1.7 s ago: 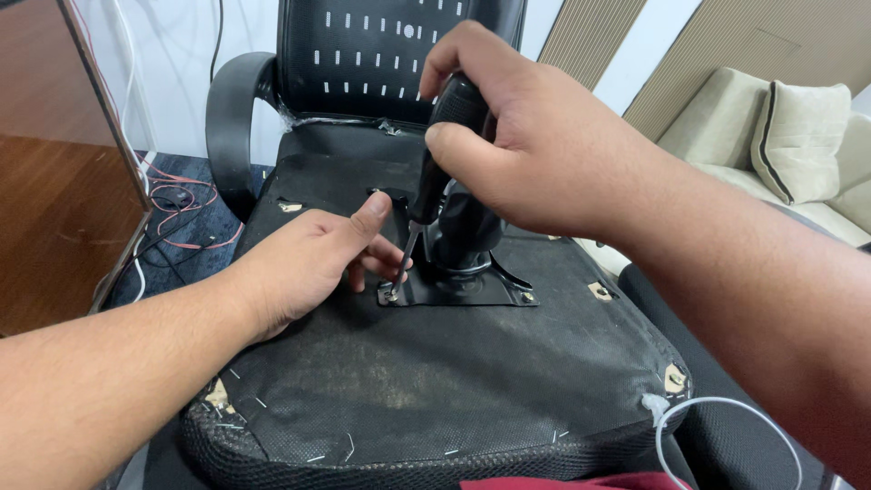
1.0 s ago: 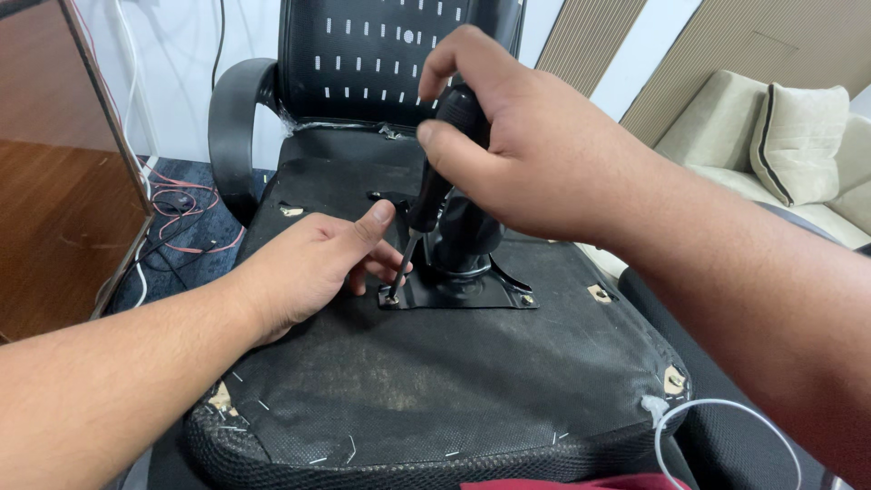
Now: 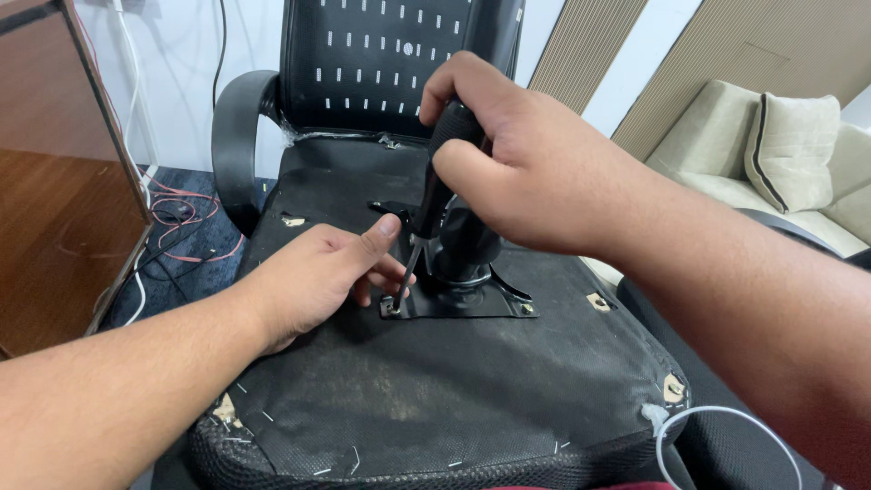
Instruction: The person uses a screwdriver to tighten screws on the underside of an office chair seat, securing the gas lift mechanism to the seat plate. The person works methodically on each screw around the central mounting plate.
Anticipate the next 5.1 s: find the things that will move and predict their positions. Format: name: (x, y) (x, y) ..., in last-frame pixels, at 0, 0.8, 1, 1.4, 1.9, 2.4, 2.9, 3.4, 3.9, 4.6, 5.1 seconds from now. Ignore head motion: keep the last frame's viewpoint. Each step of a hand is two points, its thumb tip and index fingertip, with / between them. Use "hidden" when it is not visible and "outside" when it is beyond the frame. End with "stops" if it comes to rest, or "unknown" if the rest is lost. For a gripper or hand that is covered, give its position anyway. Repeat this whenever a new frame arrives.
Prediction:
left hand: (395, 220)/(403, 287) (402, 225)/(410, 295) (404, 228)/(409, 296) (404, 226)/(409, 297) (404, 228)/(409, 297) (403, 229)/(409, 296) (404, 231)/(408, 299) (406, 231)/(407, 301) (406, 233)/(407, 299) (405, 232)/(409, 304) (403, 231)/(408, 297)
right hand: (456, 156)/(440, 118) (447, 157)/(432, 120) (416, 153)/(435, 127) (425, 147)/(439, 127) (439, 150)/(447, 131) (436, 144)/(430, 125) (459, 160)/(445, 128) (453, 166)/(436, 116) (443, 149)/(455, 137) (457, 157)/(449, 136) (419, 127)/(432, 122)

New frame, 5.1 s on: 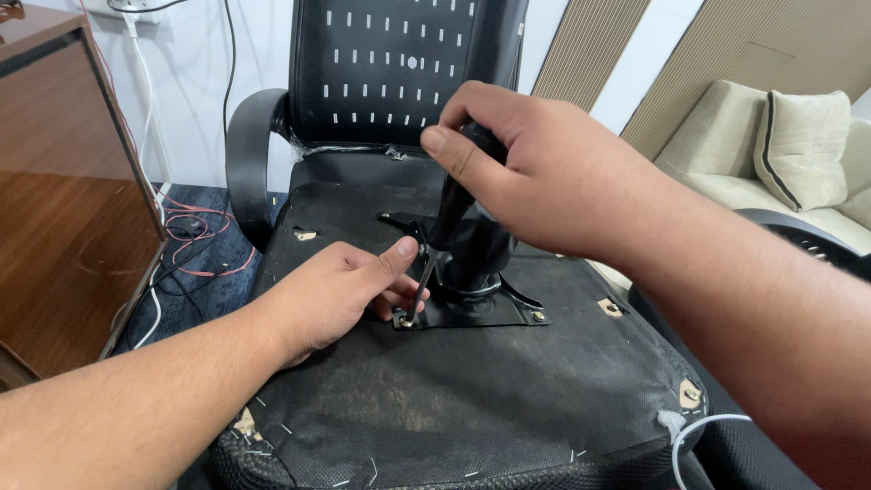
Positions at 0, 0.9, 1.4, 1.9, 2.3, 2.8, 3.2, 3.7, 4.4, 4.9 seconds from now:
right hand: (428, 143)/(439, 136) (453, 166)/(446, 140) (458, 171)/(437, 140) (458, 164)/(458, 146) (456, 169)/(445, 132) (442, 158)/(449, 141) (442, 155)/(461, 155) (466, 155)/(460, 139) (450, 156)/(453, 141) (475, 171)/(462, 132)

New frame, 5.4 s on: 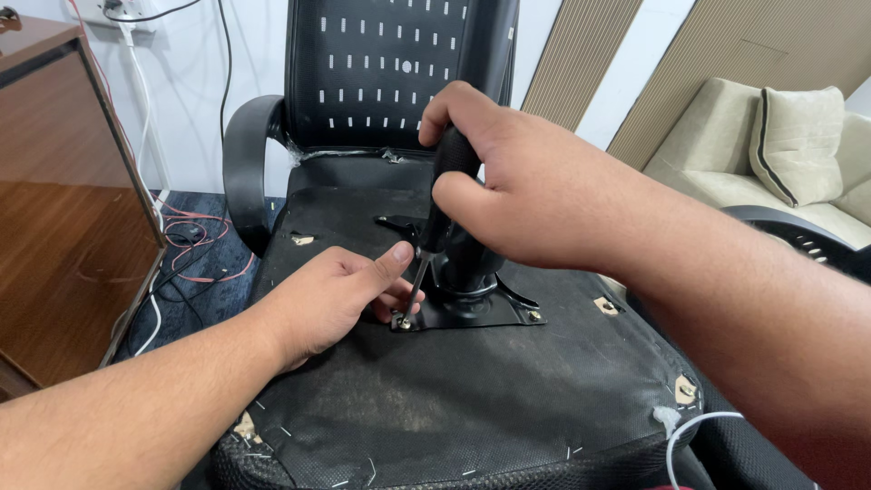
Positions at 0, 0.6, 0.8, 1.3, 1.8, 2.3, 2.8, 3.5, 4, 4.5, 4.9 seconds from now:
right hand: (444, 180)/(427, 131) (409, 155)/(421, 136) (450, 174)/(434, 139) (415, 161)/(439, 147) (440, 164)/(436, 148) (440, 167)/(420, 132) (422, 164)/(429, 139) (433, 175)/(423, 141) (413, 167)/(427, 134) (424, 165)/(438, 148) (428, 154)/(434, 154)

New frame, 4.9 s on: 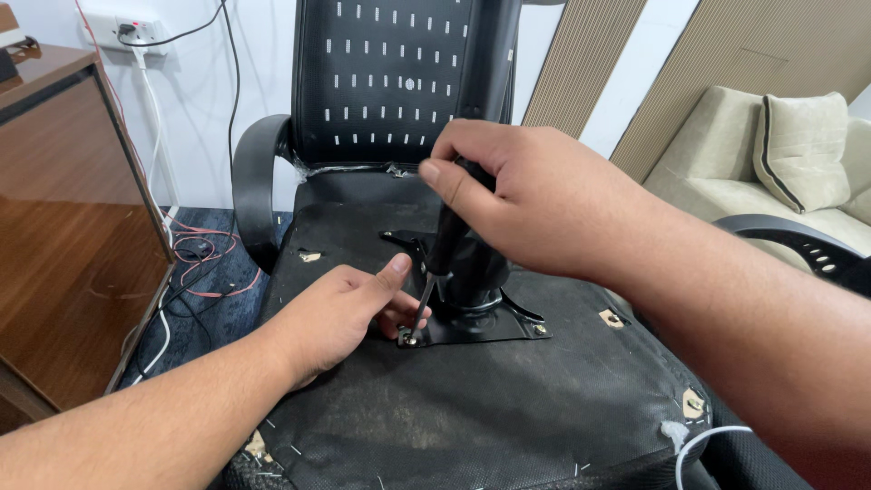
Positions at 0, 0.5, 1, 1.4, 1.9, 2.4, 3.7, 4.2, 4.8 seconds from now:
right hand: (433, 176)/(439, 175) (443, 195)/(435, 158) (458, 202)/(436, 170) (455, 197)/(438, 169) (449, 195)/(452, 171) (434, 177)/(437, 170) (449, 197)/(432, 159) (438, 189)/(448, 171) (448, 202)/(450, 164)

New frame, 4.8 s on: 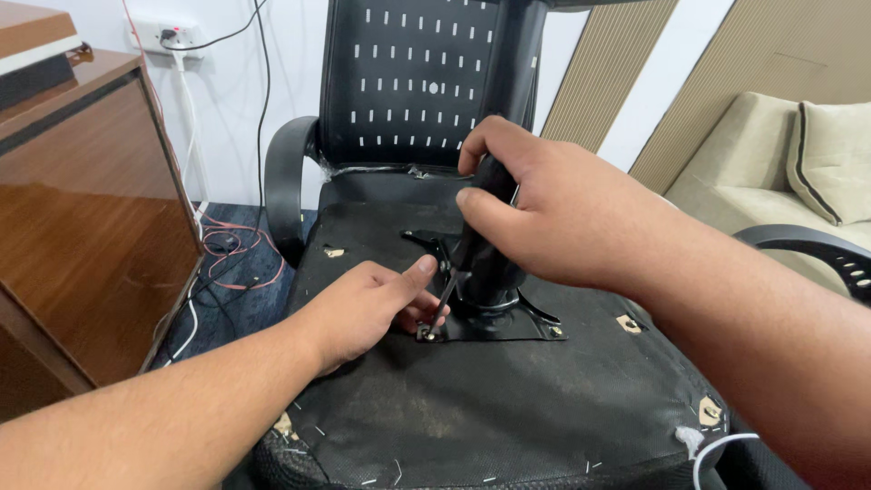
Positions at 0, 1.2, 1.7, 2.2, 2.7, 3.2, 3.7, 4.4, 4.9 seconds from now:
black-handled screwdriver: (467, 244) (468, 244) (470, 243) (468, 244) (472, 245) (471, 243) (458, 245) (471, 240) (485, 246)
left hand: (432, 260)/(442, 321) (431, 261)/(439, 322) (432, 262)/(440, 325) (433, 261)/(442, 322) (435, 265)/(439, 326) (433, 326)/(445, 322) (435, 332)/(447, 327) (419, 310)/(436, 301) (420, 302)/(431, 294)
right hand: (475, 204)/(478, 167) (488, 202)/(485, 162) (489, 210)/(480, 162) (470, 200)/(479, 181) (478, 199)/(483, 181) (470, 199)/(481, 180) (434, 203)/(454, 178) (463, 205)/(487, 156) (482, 203)/(508, 193)

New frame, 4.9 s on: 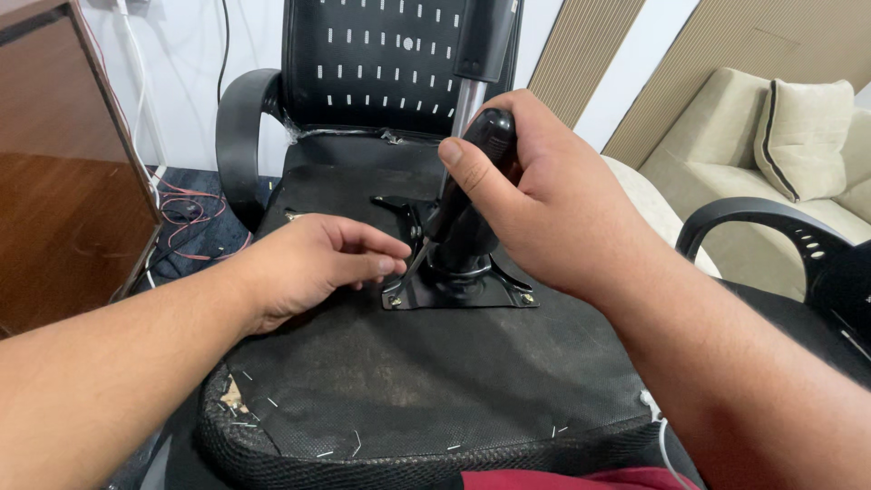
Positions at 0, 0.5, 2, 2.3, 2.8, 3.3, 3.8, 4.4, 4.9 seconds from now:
black-handled screwdriver: (453, 201) (449, 198) (425, 189) (423, 194) (426, 192) (438, 186) (445, 190) (445, 186) (434, 184)
left hand: (388, 267)/(401, 259) (403, 283)/(417, 279) (402, 290)/(405, 284) (396, 298)/(407, 286) (398, 304)/(406, 291) (394, 291)/(411, 272) (393, 271)/(396, 266) (400, 275)/(400, 269) (393, 275)/(402, 267)
right hand: (449, 153)/(479, 146) (441, 127)/(452, 117) (437, 154)/(430, 104) (409, 154)/(419, 116) (442, 161)/(443, 116) (428, 142)/(447, 107) (431, 149)/(467, 114) (447, 150)/(468, 114) (413, 146)/(446, 116)

